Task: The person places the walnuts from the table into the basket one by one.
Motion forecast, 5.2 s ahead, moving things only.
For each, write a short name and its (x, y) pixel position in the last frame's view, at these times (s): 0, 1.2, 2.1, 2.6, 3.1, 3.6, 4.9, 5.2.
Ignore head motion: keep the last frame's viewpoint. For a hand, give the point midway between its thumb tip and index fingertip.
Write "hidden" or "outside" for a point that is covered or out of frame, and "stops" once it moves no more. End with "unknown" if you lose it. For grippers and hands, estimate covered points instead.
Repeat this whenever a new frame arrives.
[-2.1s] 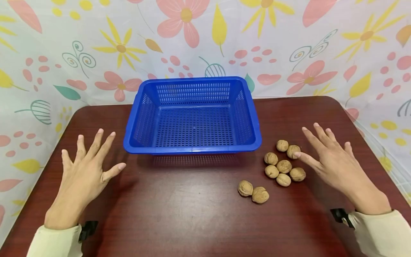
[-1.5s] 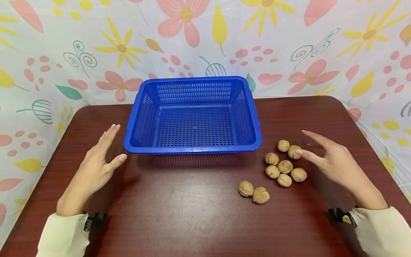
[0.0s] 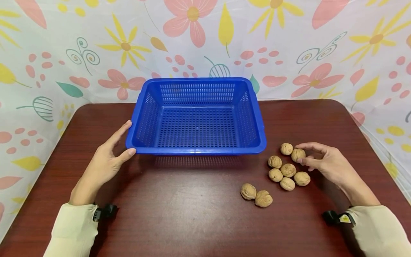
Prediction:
walnut: (298, 155) (295, 123) (207, 101) (174, 111) (164, 128) (165, 136) (156, 145) (156, 145)
right hand: (303, 155) (301, 122) (213, 99) (180, 109) (169, 126) (170, 135) (210, 106) (258, 101)

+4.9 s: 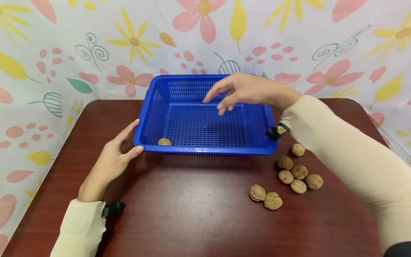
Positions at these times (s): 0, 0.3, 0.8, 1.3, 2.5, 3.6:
walnut: (298, 150) (298, 150) (298, 150) (298, 150) (302, 136) (217, 89)
right hand: (218, 104) (270, 100) (320, 131) (310, 144) (309, 135) (223, 88)

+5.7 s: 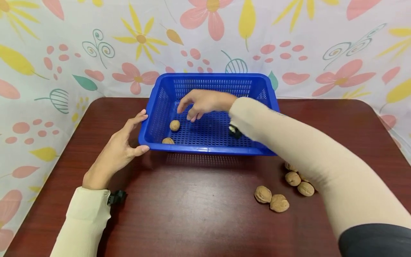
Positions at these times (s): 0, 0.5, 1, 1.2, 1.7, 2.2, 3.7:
walnut: hidden (323, 184) (323, 184) (323, 184) (323, 184) (325, 182) (204, 80)
right hand: (190, 115) (278, 106) (341, 165) (339, 174) (331, 181) (331, 180) (210, 77)

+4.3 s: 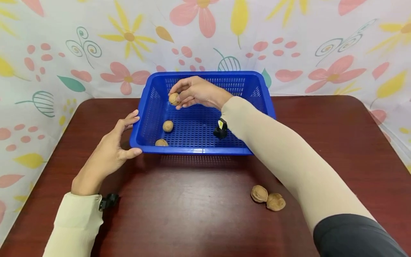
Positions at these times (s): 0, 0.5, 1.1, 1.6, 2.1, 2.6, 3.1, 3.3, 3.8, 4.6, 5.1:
walnut: (175, 99) (171, 108) stops
walnut: hidden hidden hidden hidden hidden (302, 172) (302, 172) (302, 172) (302, 172) (304, 171) (314, 140)
right hand: (180, 96) (177, 105) (176, 107) (175, 106) (182, 94) (245, 90) (326, 134) (326, 149) (315, 168) (313, 169) (322, 138)

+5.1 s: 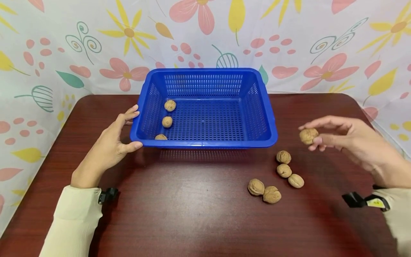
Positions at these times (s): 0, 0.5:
walnut: (309, 136) (263, 85)
right hand: (317, 133) (270, 84)

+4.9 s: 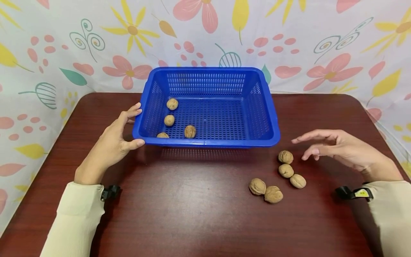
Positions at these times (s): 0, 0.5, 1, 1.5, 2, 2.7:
walnut: (285, 157) (285, 157) (283, 156) (292, 148) (296, 108) (208, 81)
right hand: (312, 145) (296, 150) (290, 155) (299, 146) (303, 108) (215, 80)

